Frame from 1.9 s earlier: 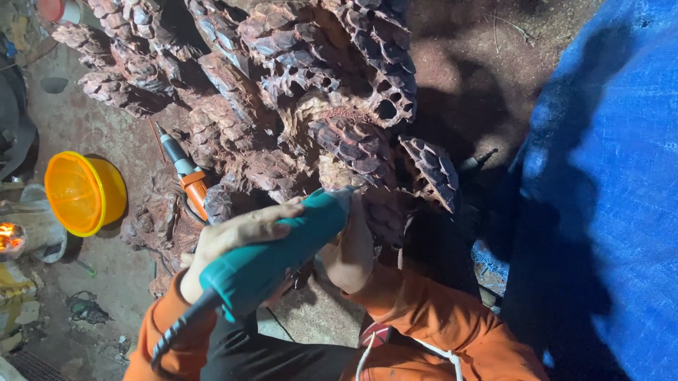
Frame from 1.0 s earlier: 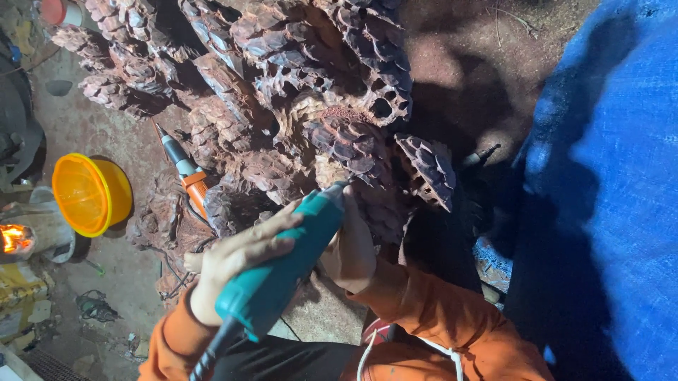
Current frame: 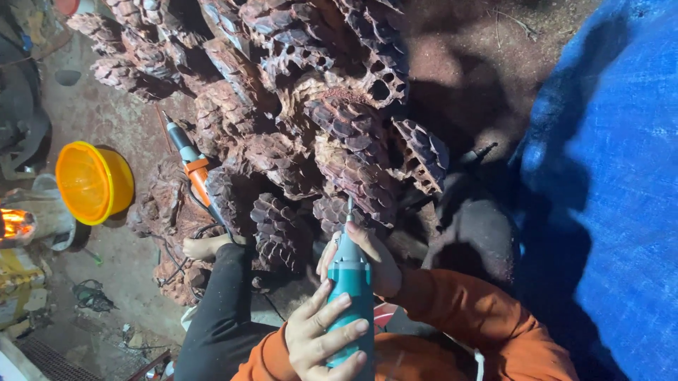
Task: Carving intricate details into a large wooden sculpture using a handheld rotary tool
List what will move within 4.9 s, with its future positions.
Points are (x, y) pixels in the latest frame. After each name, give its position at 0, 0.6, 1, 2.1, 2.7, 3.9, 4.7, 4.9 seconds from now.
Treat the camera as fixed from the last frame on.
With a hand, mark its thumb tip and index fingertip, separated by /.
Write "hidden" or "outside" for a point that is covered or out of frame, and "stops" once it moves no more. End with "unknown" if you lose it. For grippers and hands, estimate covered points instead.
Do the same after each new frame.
teal rotary tool: (349, 302) (365, 310) (387, 322) outside (386, 380) (321, 345) outside outside
red plastic stool: (383, 316) (383, 316) (383, 316) (383, 316) (373, 315) (398, 278) (285, 354) (285, 354)
left hand: (366, 343)/(362, 354) (383, 342)/(382, 340) (402, 352)/(402, 358) outside (356, 351)/(353, 327) (401, 282)/(400, 268) outside/(308, 362) outside/(300, 362)
right hand: (350, 226)/(331, 266) (363, 221)/(340, 260) (393, 234)/(368, 272) (373, 327)/(356, 353) (388, 315)/(367, 339) (315, 269)/(303, 299) (296, 335)/(305, 363) (284, 328)/(302, 354)

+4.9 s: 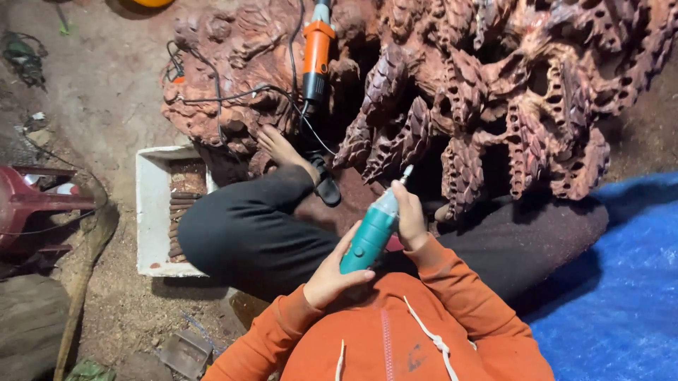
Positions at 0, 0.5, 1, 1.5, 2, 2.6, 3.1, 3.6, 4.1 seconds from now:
teal rotary tool: (371, 235) (363, 224) (374, 225) (373, 227) (372, 228) (369, 226) (349, 208) (344, 205) (336, 208)
left hand: (388, 273)/(370, 215) (358, 237)/(356, 210) (370, 246)/(366, 211) (370, 246)/(364, 214) (368, 247)/(364, 217) (365, 242)/(362, 213) (337, 221)/(341, 193) (331, 215)/(338, 188) (322, 211)/(331, 193)
right hand: (394, 180)/(383, 209) (375, 168)/(363, 185) (379, 170)/(366, 184) (378, 170)/(367, 189) (375, 173)/(366, 191) (374, 173)/(364, 191) (375, 164)/(359, 185) (374, 164)/(358, 184) (371, 169)/(361, 191)

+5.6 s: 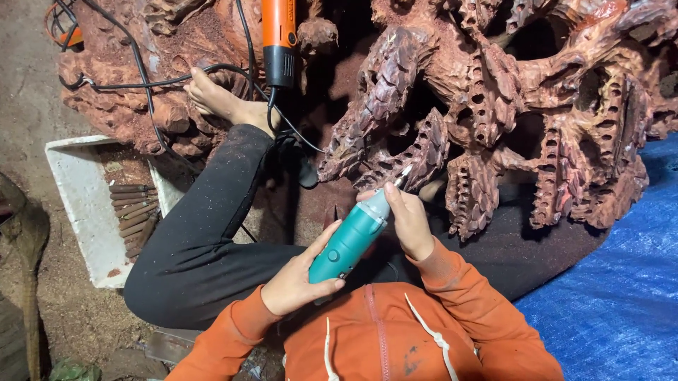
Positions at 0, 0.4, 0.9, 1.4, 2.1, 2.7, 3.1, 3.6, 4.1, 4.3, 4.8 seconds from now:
teal rotary tool: (350, 241) (359, 237) (361, 237) (367, 233) (398, 249) (489, 291) (483, 287) (479, 280) (475, 285) stops
left hand: (339, 286)/(340, 224) (348, 282)/(346, 221) (350, 282)/(349, 221) (359, 279)/(352, 218) (400, 293)/(379, 227) (487, 341)/(515, 306) (485, 333)/(512, 330) (475, 324)/(501, 322) (470, 325)/(497, 314) (465, 322)/(491, 308) (463, 324)/(490, 314)
right hand: (390, 184)/(362, 199) (400, 184)/(367, 192) (405, 185)/(372, 193) (409, 176)/(374, 188) (413, 175)/(393, 189) (460, 203)/(456, 215) (450, 205)/(460, 217) (453, 193)/(461, 215) (452, 195)/(459, 212) (458, 188)/(465, 204) (451, 194)/(466, 215)

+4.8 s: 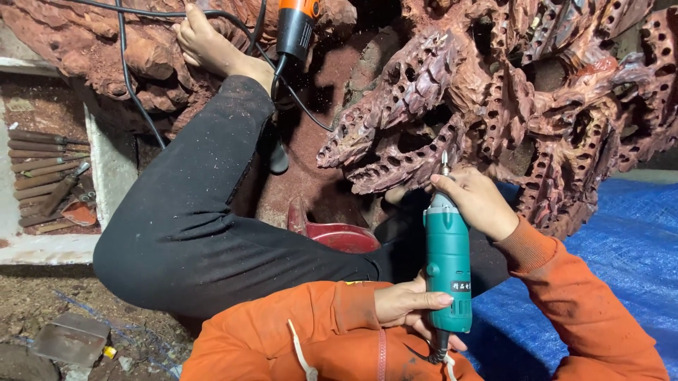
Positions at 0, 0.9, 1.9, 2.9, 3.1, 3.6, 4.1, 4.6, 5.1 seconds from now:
teal rotary tool: (448, 262) (406, 242) (356, 170) (353, 168) (354, 166) (349, 168) (346, 169) (351, 167) (356, 168)
left hand: (444, 299)/(460, 292) (400, 289)/(402, 250) (370, 211)/(349, 146) (355, 211)/(340, 149) (358, 206)/(343, 143) (351, 210)/(335, 148) (348, 212)/(334, 152) (354, 211)/(339, 150) (361, 211)/(341, 151)
right hand: (437, 179)/(444, 201) (425, 162)/(399, 179) (386, 114)/(358, 112) (385, 110)/(356, 117) (384, 108)/(356, 118) (383, 112)/(354, 117) (380, 110)/(353, 120) (384, 106)/(357, 128) (382, 104)/(360, 131)

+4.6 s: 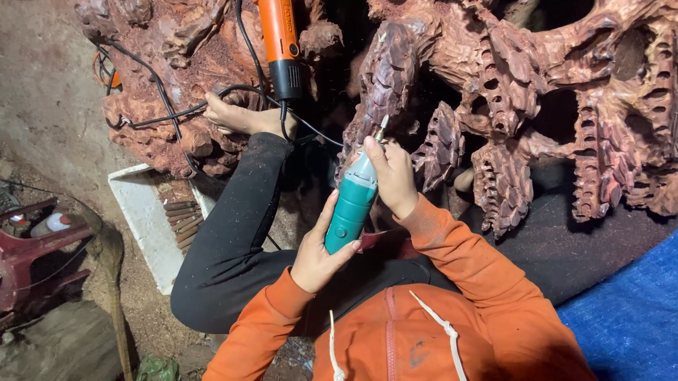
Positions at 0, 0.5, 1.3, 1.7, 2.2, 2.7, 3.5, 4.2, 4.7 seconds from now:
teal rotary tool: (352, 206) (355, 207) (348, 209) (327, 192) (305, 184) (310, 172) (326, 176) (320, 190) (316, 188)
left hand: (365, 249)/(338, 192) (372, 248)/(340, 193) (371, 247)/(332, 189) (327, 244)/(318, 171) (307, 227)/(291, 166) (310, 213)/(296, 151) (325, 226)/(313, 164) (313, 238)/(312, 169) (308, 235)/(307, 167)
right hand: (367, 139)/(356, 164) (361, 140)/(356, 167) (342, 140)/(348, 175) (360, 126)/(335, 155) (340, 132)/(333, 154) (350, 121)/(339, 142) (354, 118)/(342, 140) (360, 125)/(340, 153) (363, 127)/(334, 144)

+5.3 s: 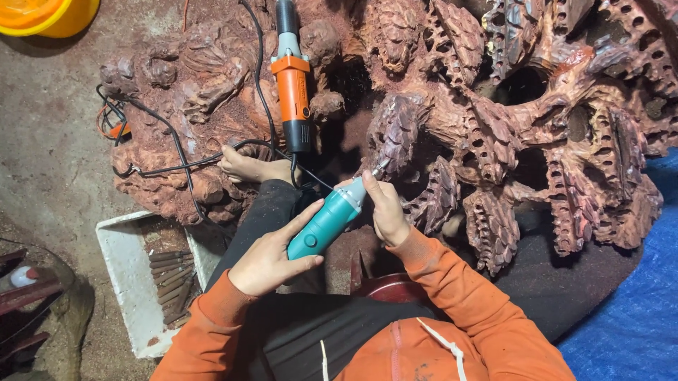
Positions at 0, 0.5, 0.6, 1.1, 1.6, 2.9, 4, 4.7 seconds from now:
teal rotary tool: (326, 221) (326, 225) (330, 224) (332, 223) (330, 224) (364, 250) (366, 252) (375, 255)
left hand: (321, 265)/(317, 203) (321, 271)/(318, 210) (323, 268)/(320, 207) (328, 265)/(324, 206) (325, 266)/(321, 206) (370, 288)/(349, 234) (373, 289)/(352, 238) (388, 290)/(357, 244)
right hand: (364, 166)/(342, 184) (365, 170)/(341, 187) (370, 170)/(343, 185) (377, 169)/(346, 184) (373, 168)/(347, 188) (380, 187)/(359, 208) (381, 195)/(361, 205) (379, 195)/(358, 210)

